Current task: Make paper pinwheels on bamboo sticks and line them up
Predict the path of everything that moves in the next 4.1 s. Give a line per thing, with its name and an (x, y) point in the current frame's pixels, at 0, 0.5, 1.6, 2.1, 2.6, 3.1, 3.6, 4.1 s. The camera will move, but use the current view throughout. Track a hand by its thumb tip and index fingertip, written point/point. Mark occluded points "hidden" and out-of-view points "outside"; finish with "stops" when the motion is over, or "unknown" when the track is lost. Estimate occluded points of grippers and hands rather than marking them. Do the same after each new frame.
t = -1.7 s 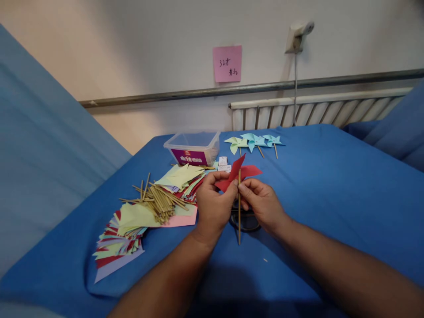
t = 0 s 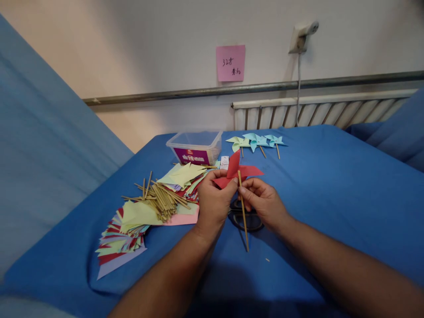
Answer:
red paper pinwheel on a bamboo stick: (236, 174) (236, 175) (237, 173) (240, 171) (250, 168) (242, 175) (238, 178) (237, 179)
left hand: (238, 178)/(230, 174) (237, 178)/(228, 174) (239, 178)/(229, 174) (242, 180)/(232, 172) (239, 179)/(234, 169) (242, 177)/(238, 178) (240, 177)/(237, 179) (243, 182)/(239, 182)
right hand: (238, 188)/(242, 191) (237, 189)/(241, 192) (237, 187)/(243, 194) (240, 183)/(245, 192) (248, 176)/(247, 182) (239, 185)/(242, 196) (233, 191)/(235, 196) (240, 184)/(245, 182)

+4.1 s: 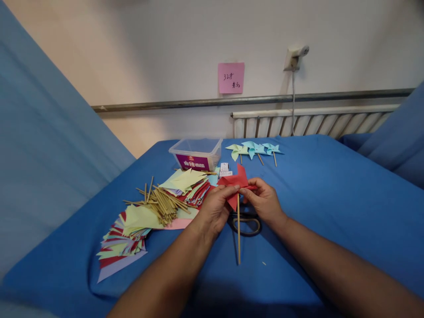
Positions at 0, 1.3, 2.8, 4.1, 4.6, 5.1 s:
right hand: (239, 189)/(244, 188) (240, 191)/(245, 190) (250, 179)/(246, 188) (247, 184)/(247, 172) (250, 183)/(247, 175) (251, 182)/(247, 182)

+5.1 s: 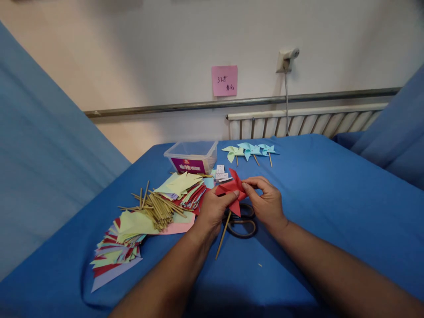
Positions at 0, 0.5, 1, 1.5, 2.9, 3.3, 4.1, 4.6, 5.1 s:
red paper pinwheel on a bamboo stick: (235, 190) (233, 189) (230, 188) (229, 189) (239, 189) (240, 188) (239, 197) (242, 181) (238, 183)
left hand: (241, 193)/(239, 187) (241, 192)/(238, 188) (236, 189)/(234, 185) (236, 189)/(234, 184) (242, 191)/(241, 187) (242, 190)/(242, 186) (239, 189)/(239, 197) (246, 192)/(240, 189) (242, 189)/(240, 188)
right hand: (245, 185)/(242, 185) (243, 188)/(242, 187) (243, 190)/(238, 172) (240, 192)/(233, 185) (241, 187)/(243, 191) (242, 187)/(240, 190) (239, 198)/(238, 200) (246, 181)/(248, 186) (239, 185)/(242, 191)

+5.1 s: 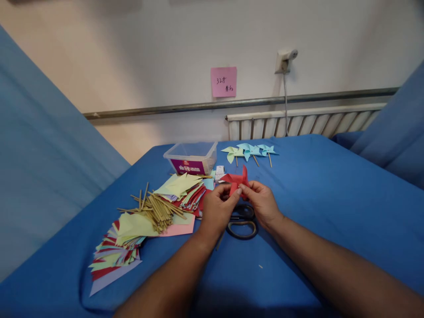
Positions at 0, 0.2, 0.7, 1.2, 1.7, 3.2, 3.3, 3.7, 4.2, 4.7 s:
red paper pinwheel on a bamboo stick: (238, 184) (239, 182) (241, 181) (240, 182) (236, 187) (238, 185) (238, 185) (234, 192) stops
left hand: (242, 190)/(240, 188) (238, 188)/(235, 183) (240, 189)/(235, 184) (242, 192)/(236, 189) (236, 185)/(238, 189) (232, 184)/(229, 188) (232, 183)/(233, 188) (229, 180)/(234, 184) (238, 188)/(236, 190) (239, 191)/(236, 191)

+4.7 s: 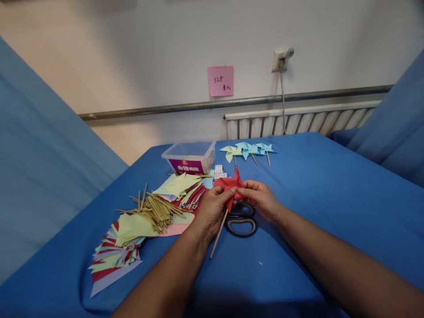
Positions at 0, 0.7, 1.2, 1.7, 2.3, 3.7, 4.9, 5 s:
red paper pinwheel on a bamboo stick: (233, 188) (226, 186) (224, 185) (224, 184) (231, 186) (221, 180) (284, 144) (283, 144)
left hand: (238, 189)/(235, 189) (229, 185)/(225, 186) (226, 182)/(222, 185) (226, 183)/(223, 184) (236, 189)/(232, 189) (223, 181)/(217, 181) (229, 184)/(227, 181) (231, 185)/(229, 182)
right hand: (238, 189)/(240, 192) (235, 189)/(239, 186) (248, 176)/(244, 181) (234, 193)/(235, 189) (236, 187)/(237, 185) (219, 219)/(223, 213) (290, 163)/(287, 166) (290, 162)/(287, 165)

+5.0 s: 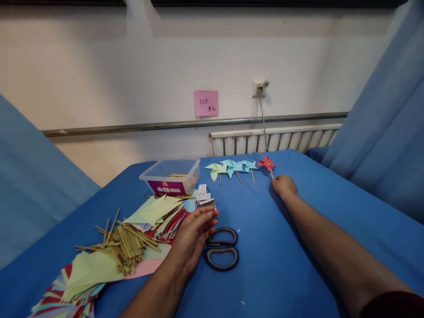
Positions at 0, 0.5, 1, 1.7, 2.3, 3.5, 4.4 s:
pale yellow-green paper square: (154, 210) (154, 210) (154, 210) (154, 210) (154, 210) (157, 207) (163, 209)
left hand: (214, 212)/(214, 208) (220, 218)/(219, 213) (221, 219)/(220, 216) (225, 225)/(223, 220) (191, 210)/(191, 205) (163, 211)/(164, 215) (142, 204)/(143, 203)
right hand: (275, 181)/(273, 183) (270, 177)/(269, 179) (270, 177)/(270, 180) (266, 178)/(264, 178) (227, 218)/(223, 216) (219, 225)/(216, 223) (219, 227)/(215, 226)

